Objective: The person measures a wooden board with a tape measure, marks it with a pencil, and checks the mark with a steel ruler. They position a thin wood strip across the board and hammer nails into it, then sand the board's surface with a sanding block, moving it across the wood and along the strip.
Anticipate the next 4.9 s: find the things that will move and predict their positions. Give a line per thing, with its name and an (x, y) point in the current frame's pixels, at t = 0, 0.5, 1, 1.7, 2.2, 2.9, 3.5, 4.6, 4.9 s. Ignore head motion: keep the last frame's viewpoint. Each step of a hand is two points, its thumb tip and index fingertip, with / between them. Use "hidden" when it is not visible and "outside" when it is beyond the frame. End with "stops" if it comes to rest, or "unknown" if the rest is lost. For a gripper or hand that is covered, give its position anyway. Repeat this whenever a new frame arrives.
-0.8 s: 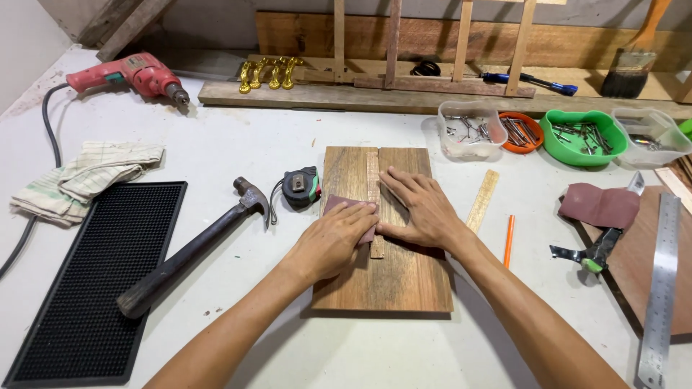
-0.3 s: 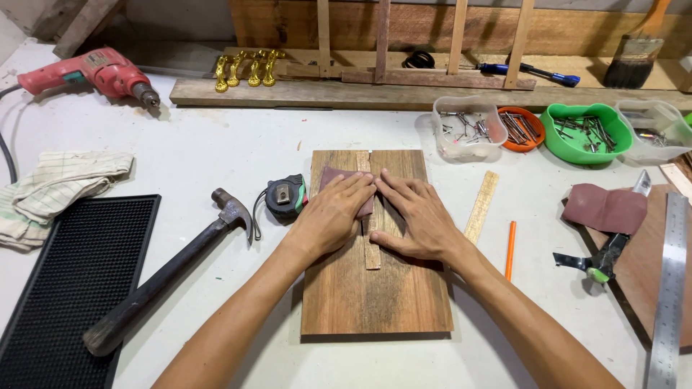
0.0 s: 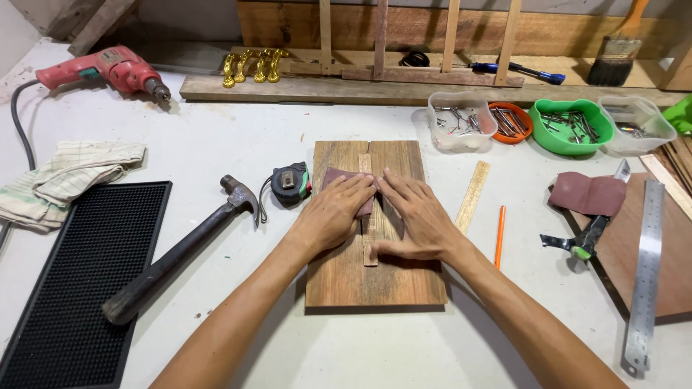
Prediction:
maroon sandpaper sanding block: (348, 188) (346, 186) (345, 200) (343, 189) (349, 164) (347, 226) (353, 164) (359, 160) (367, 172)
left hand: (355, 207)/(372, 184) (355, 202)/(372, 179) (354, 225)/(371, 199) (359, 207)/(368, 188) (360, 181)/(369, 166) (359, 248)/(370, 228) (360, 179)/(372, 164) (371, 172)/(375, 161) (368, 182)/(378, 161)
right hand: (371, 252)/(382, 176) (370, 264)/(381, 189) (370, 268)/(380, 191) (371, 266)/(381, 190) (367, 265)/(383, 185) (367, 263)/(384, 182) stops

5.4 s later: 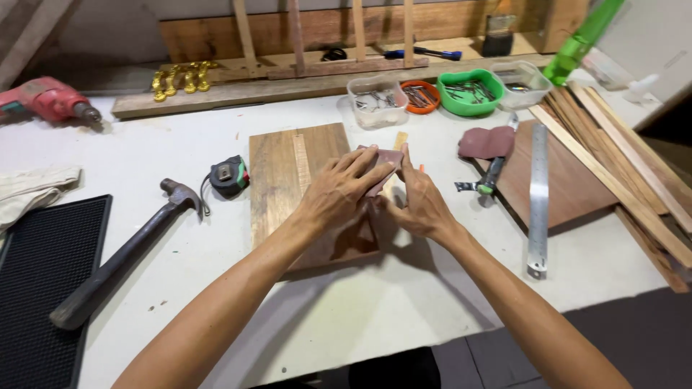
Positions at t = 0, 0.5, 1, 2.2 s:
maroon sandpaper sanding block: (382, 169) (465, 212) (442, 225) (438, 215)
thin light wood strip: (304, 175) (304, 175) (304, 175) (335, 175)
left hand: (373, 194)/(391, 163) (441, 213)/(458, 192) (423, 232)/(422, 204) (300, 185)/(307, 198)
right hand: (382, 198)/(409, 142) (479, 218)/(469, 193) (449, 210)/(445, 200) (349, 186)/(336, 168)

